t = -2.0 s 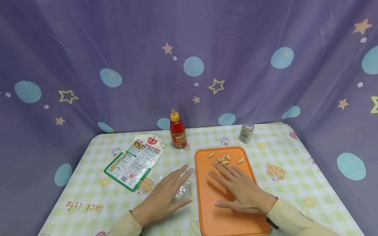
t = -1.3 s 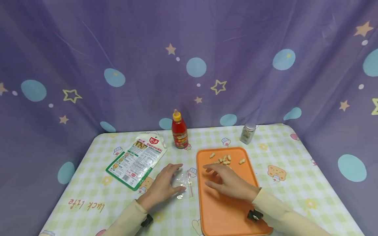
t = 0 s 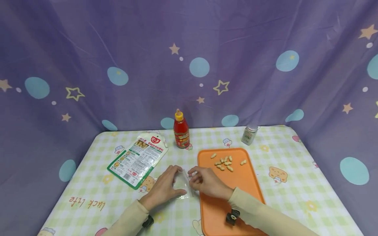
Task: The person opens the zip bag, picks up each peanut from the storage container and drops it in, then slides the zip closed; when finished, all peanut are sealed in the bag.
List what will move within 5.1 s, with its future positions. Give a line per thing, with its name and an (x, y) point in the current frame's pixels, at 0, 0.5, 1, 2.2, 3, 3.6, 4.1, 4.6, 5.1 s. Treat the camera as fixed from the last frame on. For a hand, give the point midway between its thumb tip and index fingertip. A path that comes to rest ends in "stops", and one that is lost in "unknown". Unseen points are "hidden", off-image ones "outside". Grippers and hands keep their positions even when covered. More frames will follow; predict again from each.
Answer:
left hand: (180, 181) (180, 177) (179, 177) (180, 179) (181, 179) (178, 181) (174, 182) (185, 176) (189, 175)

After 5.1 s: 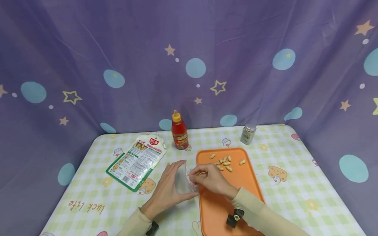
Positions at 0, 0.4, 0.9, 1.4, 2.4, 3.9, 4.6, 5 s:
peanut in shell: (229, 168) (229, 168) (229, 168) (229, 168) (228, 168) (202, 172) (188, 180) hidden
right hand: (185, 177) (186, 177) (188, 177) (195, 174) (221, 166) (199, 173) (185, 181) (190, 175)

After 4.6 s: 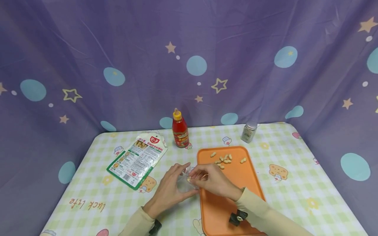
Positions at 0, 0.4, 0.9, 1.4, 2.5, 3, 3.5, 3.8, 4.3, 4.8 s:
peanut in shell: (221, 167) (221, 166) (220, 166) (219, 165) (215, 170) (203, 172) (191, 174) (188, 174) hidden hidden
right hand: (186, 179) (191, 174) (208, 166) (216, 165) (212, 171) (200, 173) (187, 175) (185, 176) (187, 171) (204, 161)

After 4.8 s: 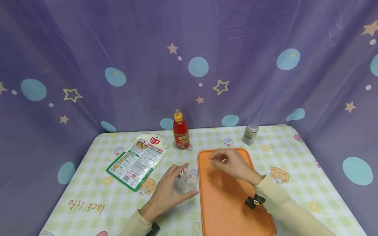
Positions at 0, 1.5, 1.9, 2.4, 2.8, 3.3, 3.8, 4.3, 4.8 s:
peanut in shell: hidden (226, 165) (226, 166) (221, 167) (211, 168) (196, 176) (193, 179) hidden hidden
right hand: (205, 163) (222, 166) (221, 167) (216, 169) (206, 169) (192, 176) (189, 180) (190, 181) (193, 179)

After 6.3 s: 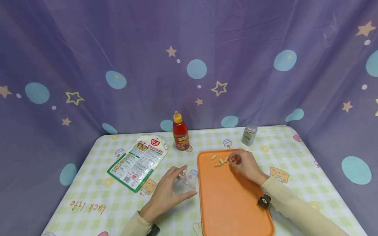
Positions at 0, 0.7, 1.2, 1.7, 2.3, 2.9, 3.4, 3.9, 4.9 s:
peanut in shell: (230, 160) (230, 159) (229, 159) (220, 162) (199, 173) (192, 181) (190, 183) hidden hidden
right hand: (225, 162) (225, 160) (225, 160) (215, 163) (194, 174) (187, 181) (186, 182) (193, 177) (218, 165)

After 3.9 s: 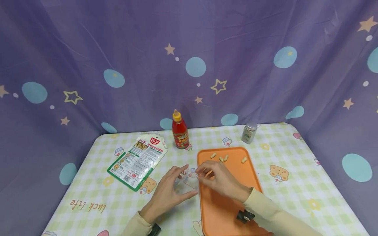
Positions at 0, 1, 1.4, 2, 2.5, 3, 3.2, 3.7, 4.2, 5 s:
peanut in shell: (226, 158) (225, 158) (225, 159) (226, 160) (226, 165) (216, 168) (210, 169) (197, 177) (192, 181) (190, 182)
right hand: (193, 176) (217, 163) (220, 160) (221, 161) (221, 166) (211, 170) (205, 171) (193, 179) (186, 182) (185, 184)

